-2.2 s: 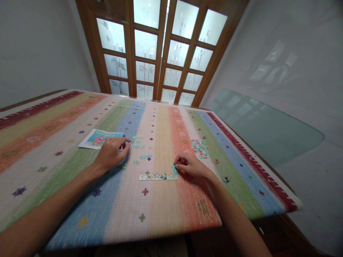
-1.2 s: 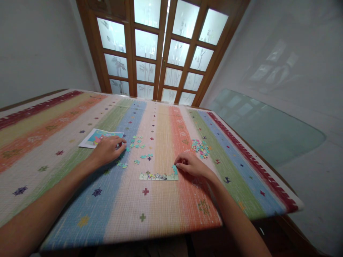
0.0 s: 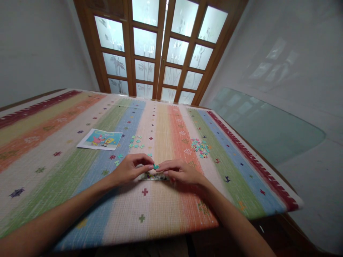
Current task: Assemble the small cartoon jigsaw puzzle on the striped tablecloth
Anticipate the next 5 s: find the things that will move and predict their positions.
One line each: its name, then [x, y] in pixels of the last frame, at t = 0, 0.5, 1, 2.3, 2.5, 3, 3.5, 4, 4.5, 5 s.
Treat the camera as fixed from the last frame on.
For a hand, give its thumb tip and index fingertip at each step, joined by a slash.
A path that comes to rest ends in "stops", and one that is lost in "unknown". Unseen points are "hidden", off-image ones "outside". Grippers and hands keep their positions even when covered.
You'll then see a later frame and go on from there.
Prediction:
turquoise jigsaw piece: [156, 167] [169, 156] [168, 153] [175, 167] [175, 167] [177, 169] [177, 163] [175, 162] stops
left hand: [152, 167]/[153, 168] [151, 168]/[152, 167] [152, 170]/[153, 171] [153, 179]/[152, 179] stops
right hand: [163, 175]/[155, 174] [172, 158]/[173, 156] [170, 156]/[164, 153] [176, 168]/[176, 168] [176, 168]/[177, 169] [179, 179]/[182, 175] [177, 163]/[175, 160] [174, 160]/[173, 159] stops

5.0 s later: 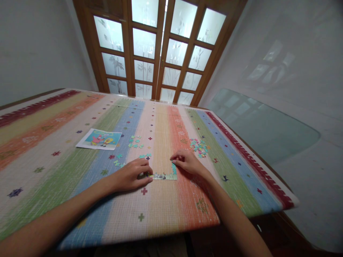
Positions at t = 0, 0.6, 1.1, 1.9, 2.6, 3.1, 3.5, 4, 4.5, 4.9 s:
left hand: [152, 179]/[151, 179] [152, 179]/[150, 179] [152, 179]/[151, 179] [132, 147]/[136, 148] [141, 157]/[140, 158] [141, 153]/[142, 154] [133, 146]/[135, 143] [133, 146]/[136, 144] [133, 147]/[132, 140] [130, 143]/[129, 142]
right hand: [173, 162]/[171, 162] [176, 163]/[173, 162] [176, 168]/[176, 166] [176, 177]/[180, 171] stops

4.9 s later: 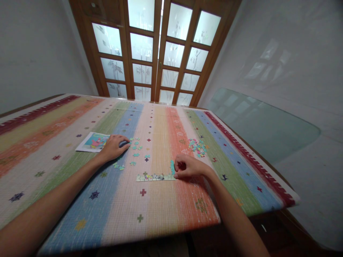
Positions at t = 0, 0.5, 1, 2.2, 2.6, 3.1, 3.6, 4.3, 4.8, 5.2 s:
turquoise jigsaw piece: [130, 143] [130, 146] [141, 170] [139, 173] stops
turquoise jigsaw piece: [136, 155] [136, 155] [136, 155] [136, 155] [136, 155] [136, 153] [140, 168] stops
left hand: [129, 145]/[129, 145] [129, 146]/[129, 146] [140, 169]/[138, 171] [140, 171]/[138, 172] [135, 156]/[134, 155] [136, 155]/[134, 156] [141, 165]/[141, 168] [143, 168]/[139, 168] stops

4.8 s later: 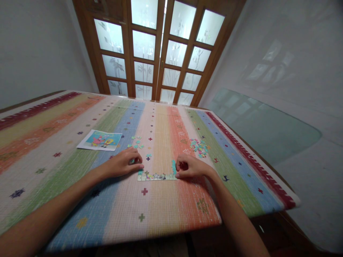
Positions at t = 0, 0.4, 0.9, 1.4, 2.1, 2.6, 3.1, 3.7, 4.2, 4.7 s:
turquoise jigsaw piece: [150, 155] [150, 155] [150, 155] [144, 155] [128, 144] [113, 142] [116, 148] [120, 156] [137, 160] [142, 163]
left hand: [143, 166]/[140, 166] [143, 168]/[139, 167] [142, 158]/[148, 156] [141, 158]/[145, 160] [126, 141]/[132, 146] [124, 139]/[118, 148] [122, 142]/[117, 149] [121, 157]/[117, 156] [136, 158]/[135, 160] [141, 160]/[141, 161]

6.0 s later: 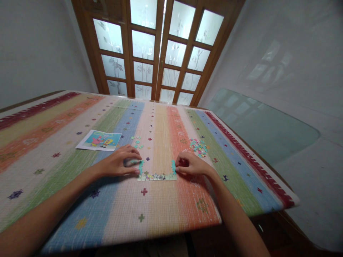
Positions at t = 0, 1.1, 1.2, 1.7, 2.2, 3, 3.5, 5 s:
turquoise jigsaw piece: [174, 162] [174, 162] [174, 162] [174, 162] [174, 162] [173, 163] [174, 163] [158, 162]
left hand: [139, 172]/[141, 163] [139, 181]/[139, 171] [139, 182]/[139, 171] [140, 180]/[140, 169] [140, 173]/[143, 163] [141, 173]/[141, 164] [140, 173]/[141, 163] [141, 165]/[142, 163]
right hand: [177, 170]/[179, 168] [178, 169]/[179, 169] [179, 168]/[179, 167] [176, 167]/[173, 163] [176, 166]/[172, 163] [176, 167]/[174, 163] [177, 168]/[174, 164] [161, 162]/[158, 161]

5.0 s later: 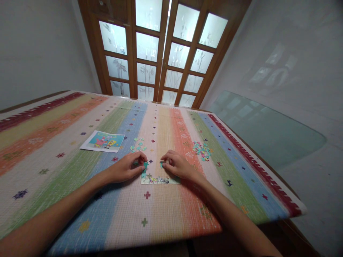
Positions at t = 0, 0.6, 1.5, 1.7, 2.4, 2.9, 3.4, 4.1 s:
turquoise jigsaw piece: [161, 164] [150, 164] [152, 161] [152, 162] [175, 163] stops
turquoise jigsaw piece: [145, 164] [148, 163] [149, 161] [149, 162] [161, 165] [161, 163] [158, 160] [155, 159]
left hand: [144, 167]/[145, 165] [147, 166]/[148, 154] [148, 160]/[148, 160] [150, 163]/[148, 164] [159, 167]/[164, 166] [161, 165]/[162, 166] [161, 166]/[159, 164] [148, 164]/[145, 163]
right hand: [164, 165]/[161, 164] [151, 163]/[149, 162] [150, 166]/[151, 165] [150, 162]/[152, 163] [175, 165]/[176, 164] [175, 167]/[175, 166] stops

